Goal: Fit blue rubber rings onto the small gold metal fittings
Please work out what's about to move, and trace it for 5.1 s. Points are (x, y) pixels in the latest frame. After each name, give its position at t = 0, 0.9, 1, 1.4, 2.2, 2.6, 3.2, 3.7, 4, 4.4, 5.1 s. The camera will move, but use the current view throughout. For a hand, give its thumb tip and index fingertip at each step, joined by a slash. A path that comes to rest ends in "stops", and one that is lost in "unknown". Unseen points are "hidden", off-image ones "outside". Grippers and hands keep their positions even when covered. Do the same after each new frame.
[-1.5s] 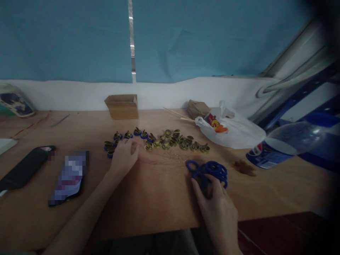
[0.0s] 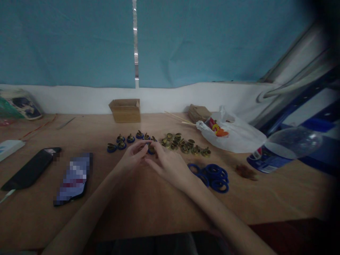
blue rubber ring: (148, 142) (152, 147) (152, 146) (154, 150) (158, 146) (157, 148) (154, 148) (154, 151) (155, 152) (154, 153) (151, 150)
left hand: (150, 146)/(152, 142) (149, 146)/(151, 144) (150, 146)/(151, 143) (152, 150)/(153, 147) (151, 154)/(154, 145) (153, 155)/(153, 145) (152, 154)/(147, 149) (153, 156)/(147, 150) (153, 157)/(148, 151) (151, 156)/(147, 155) (149, 146)/(148, 148)
right hand: (148, 160)/(150, 149) (156, 150)/(155, 146) (156, 150)/(156, 146) (158, 153)/(157, 151) (162, 148)/(161, 145) (159, 150)/(158, 147) (157, 151)/(158, 144) (159, 151)/(160, 149) (160, 151)/(160, 150) (157, 151)/(159, 152) (157, 150)/(157, 145)

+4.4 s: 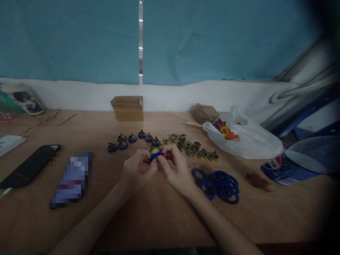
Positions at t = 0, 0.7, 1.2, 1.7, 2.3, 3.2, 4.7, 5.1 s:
blue rubber ring: (156, 156) (153, 152) (155, 154) (156, 155) (156, 154) (152, 157) (159, 166) (152, 157)
left hand: (153, 159)/(149, 159) (151, 148)/(150, 150) (154, 151)/(154, 155) (155, 152)/(154, 155) (155, 151)/(154, 155) (153, 147)/(156, 150) (157, 151)/(163, 160) (151, 145)/(154, 153)
right hand: (160, 155)/(162, 156) (160, 153)/(160, 148) (160, 149)/(161, 150) (160, 148)/(160, 154) (162, 146)/(163, 150) (161, 149)/(166, 146) (159, 156)/(165, 155) (177, 150)/(176, 152)

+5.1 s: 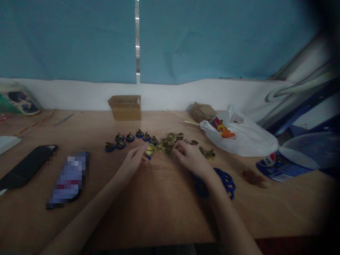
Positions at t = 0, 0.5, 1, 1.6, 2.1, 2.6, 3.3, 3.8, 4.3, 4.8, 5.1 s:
blue rubber ring: (149, 157) (153, 157) (176, 147) (223, 177) (224, 177) (216, 173) stops
small gold metal fitting: (150, 149) (147, 147) (148, 148) (155, 155) (145, 153) (148, 159) stops
blue rubber ring: (120, 146) (120, 146) (120, 146) (120, 146) (120, 146) (120, 146) (124, 145) (156, 151) (157, 150) stops
small gold metal fitting: (120, 143) (120, 143) (120, 143) (120, 143) (120, 143) (120, 143) (137, 149) (153, 154) (157, 152) stops
left hand: (148, 144)/(151, 152) (142, 142)/(152, 149) (144, 141)/(152, 146) (154, 149)/(156, 154) (153, 155)/(149, 150) (152, 162)/(153, 157) (124, 146)/(124, 140) (151, 159)/(155, 143) (157, 160)/(157, 148) (154, 156)/(154, 148) (155, 159)/(156, 147)
right hand: (174, 149)/(174, 151) (167, 151)/(168, 153) (174, 150)/(175, 144) (217, 175)/(221, 168) (220, 170)/(223, 163) (166, 163)/(167, 164) (155, 161)/(154, 163) (151, 158)/(152, 154) (155, 155)/(162, 149) (157, 154)/(160, 145) (157, 155)/(159, 147)

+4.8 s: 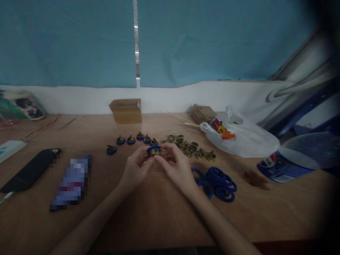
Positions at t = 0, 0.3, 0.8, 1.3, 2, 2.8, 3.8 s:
blue rubber ring: (155, 149) (154, 151) (154, 153) (154, 154) (154, 156) (147, 160) (155, 160)
left hand: (154, 158)/(154, 150) (155, 161)/(156, 149) (160, 166)/(157, 151) (159, 164)/(157, 151) (157, 158)/(154, 151) (150, 157)/(148, 150) (155, 156)/(157, 153)
right hand: (157, 156)/(160, 147) (157, 157)/(159, 149) (159, 157)/(160, 152) (158, 157)/(160, 156) (160, 152)/(160, 157) (162, 152)/(168, 153) (160, 155)/(160, 157)

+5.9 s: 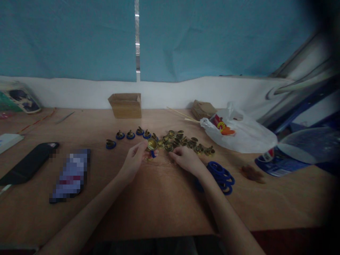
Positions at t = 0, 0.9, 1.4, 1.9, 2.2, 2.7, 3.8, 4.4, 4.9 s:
blue rubber ring: (152, 154) (152, 154) (152, 154) (157, 151) (175, 144) (223, 171) (220, 172) hidden hidden
small gold metal fitting: (151, 145) (152, 145) (152, 145) (150, 145) (150, 146) (161, 155) (133, 145) (142, 148) hidden
blue rubber ring: (111, 145) (111, 145) (111, 145) (111, 145) (111, 145) (111, 145) (111, 145) (129, 142) (147, 138)
small gold metal fitting: (110, 142) (110, 142) (110, 142) (110, 142) (110, 142) (110, 142) (110, 142) (127, 141) (143, 140)
left hand: (148, 140)/(155, 147) (149, 141)/(156, 148) (148, 141)/(155, 147) (145, 139)/(156, 145) (147, 139)/(156, 146) (161, 153)/(161, 154) (137, 145)/(134, 141) (115, 144)/(110, 142) (146, 145)/(141, 131)
right hand: (171, 153)/(174, 161) (169, 155)/(174, 163) (169, 148)/(173, 156) (158, 158)/(156, 151) (172, 149)/(174, 143) (220, 171)/(223, 165) (172, 175)/(170, 177) (159, 155)/(161, 158) (151, 143)/(151, 145)

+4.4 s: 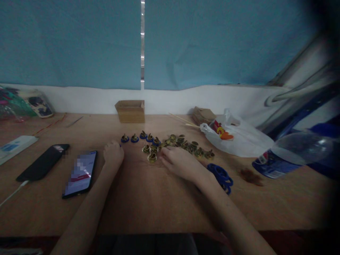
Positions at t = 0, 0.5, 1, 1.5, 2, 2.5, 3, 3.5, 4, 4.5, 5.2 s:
blue rubber ring: (134, 144) (151, 140) (159, 143) (155, 142) (156, 144) (156, 143) (156, 145) (154, 146) (154, 146) (154, 147) (142, 147)
small gold metal fitting: (132, 144) (147, 142) (159, 143) (155, 144) (156, 148) (156, 147) (155, 149) (156, 146) (156, 143) (159, 145) (161, 144)
left hand: (121, 146)/(116, 144) (150, 147)/(146, 134) (158, 152)/(156, 139) (153, 150)/(153, 139) (159, 154)/(156, 142) (159, 153)/(158, 141) (159, 155)/(157, 141) (157, 154)/(155, 141) (153, 148)/(152, 140) (154, 148)/(152, 145) (151, 142)/(151, 146)
right hand: (162, 156)/(164, 160) (155, 145)/(155, 148) (158, 146)/(164, 142) (157, 148)/(160, 142) (160, 148)/(161, 142) (160, 147)/(161, 143) (161, 147)/(161, 147) (159, 150)/(158, 150) (161, 145)/(161, 143) (161, 145)/(162, 148) (158, 147)/(166, 147)

